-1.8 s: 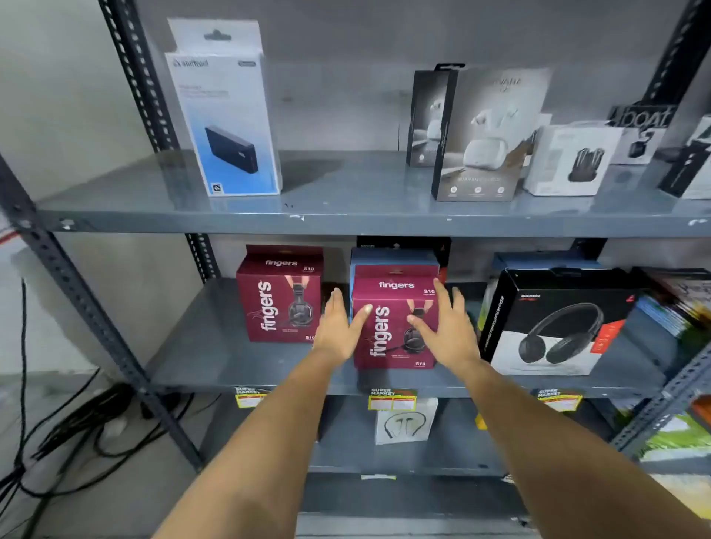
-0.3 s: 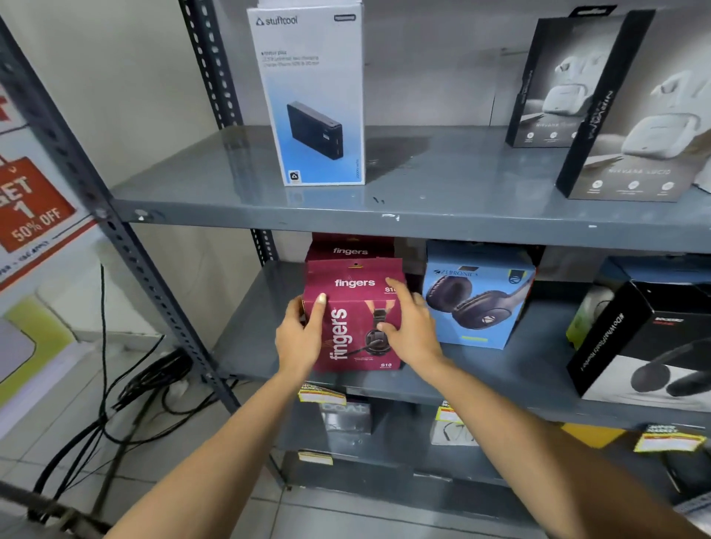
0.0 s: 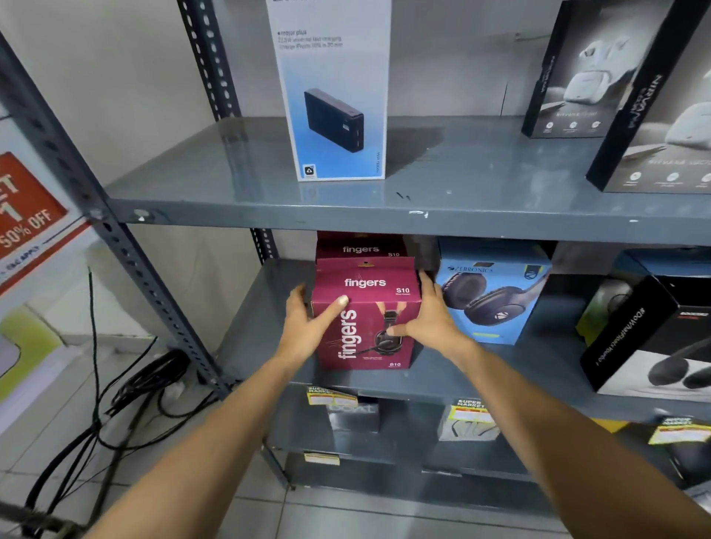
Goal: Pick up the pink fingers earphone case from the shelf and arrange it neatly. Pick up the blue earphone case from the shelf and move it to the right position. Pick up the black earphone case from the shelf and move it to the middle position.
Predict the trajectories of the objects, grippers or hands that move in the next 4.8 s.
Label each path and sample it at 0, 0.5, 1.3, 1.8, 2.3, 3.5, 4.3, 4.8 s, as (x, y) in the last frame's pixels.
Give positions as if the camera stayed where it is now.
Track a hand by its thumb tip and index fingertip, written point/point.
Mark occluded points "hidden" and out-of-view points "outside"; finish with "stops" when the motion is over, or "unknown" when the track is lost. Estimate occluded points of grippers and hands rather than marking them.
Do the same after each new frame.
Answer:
pink fingers headphone box: (366, 318) (349, 317) (315, 317) stops
blue Zebronics headphone box: (489, 292) (489, 292) (489, 292) (495, 294) (510, 321) (401, 311) stops
black and white Rockerz headphone box: (655, 342) (655, 342) (655, 342) (655, 342) (655, 342) (655, 342) (666, 346) (602, 347)
left hand: (347, 301)/(310, 283) (336, 324)/(314, 281) (350, 277)/(346, 246) (478, 288)/(425, 263) (480, 278)/(454, 283) (489, 400)/(457, 403) (685, 321)/(633, 288) (588, 316)/(555, 291)
right hand: (385, 337)/(420, 274) (366, 337)/(372, 293) (413, 315)/(415, 285) (513, 295)/(546, 279) (546, 278)/(559, 283) (519, 309)/(517, 273) outside (660, 334)/outside

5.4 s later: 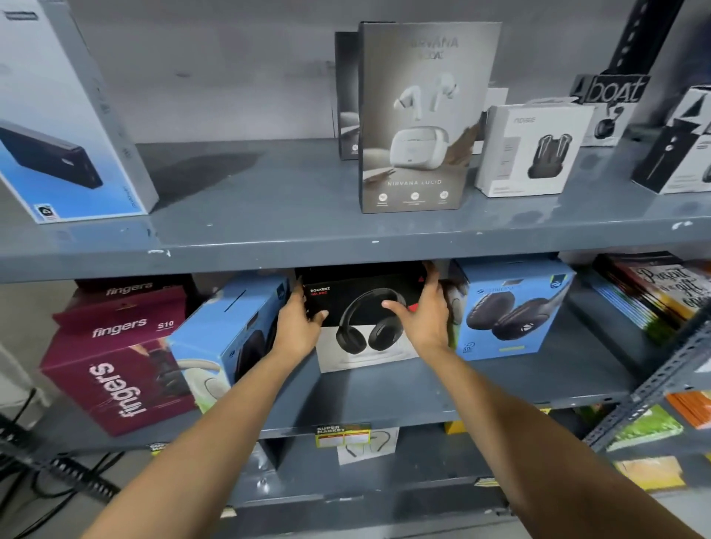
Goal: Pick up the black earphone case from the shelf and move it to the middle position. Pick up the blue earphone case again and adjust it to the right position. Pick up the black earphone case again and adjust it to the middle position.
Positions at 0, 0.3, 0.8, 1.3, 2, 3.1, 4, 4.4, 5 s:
blue Zebronics headphone box: (228, 339) (228, 342) (240, 350) (243, 393) (438, 370) (521, 336) (530, 340) (541, 348) (527, 348)
left hand: (322, 318)/(309, 289) (267, 324)/(277, 309) (243, 356)/(215, 328) (182, 380)/(169, 336) (406, 359)/(397, 312) (515, 381)/(477, 323) (523, 390)/(475, 324) (410, 368)/(396, 337) (337, 343)/(273, 309)
right hand: (381, 303)/(426, 265) (396, 345)/(452, 306) (382, 392)/(395, 372) (291, 420)/(308, 354) (473, 414)/(477, 367) (563, 377)/(549, 359) (578, 371)/(559, 337) (550, 297)/(565, 264) (383, 327)/(437, 300)

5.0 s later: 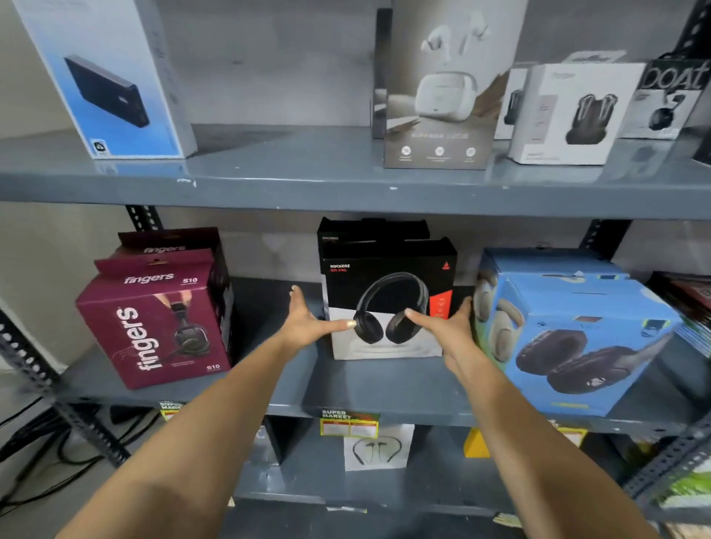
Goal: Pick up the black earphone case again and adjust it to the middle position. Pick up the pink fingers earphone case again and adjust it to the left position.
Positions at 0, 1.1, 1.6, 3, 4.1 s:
pink fingers headphone box: (158, 325) (158, 325) (158, 325) (158, 325) (220, 334)
black and white Rockerz headphone box: (389, 302) (375, 297) (389, 326) (412, 338) (412, 338)
black and white Rockerz headphone box: (373, 230) (375, 231) (385, 253) (390, 261) (390, 261)
left hand: (352, 324)/(294, 287) (353, 297)/(332, 280) (358, 330)/(334, 306) (135, 364)/(93, 372) (170, 348)/(177, 324)
right hand: (402, 312)/(463, 296) (390, 312)/(420, 295) (402, 346)/(431, 320) (237, 313)/(247, 270) (218, 365)/(248, 324)

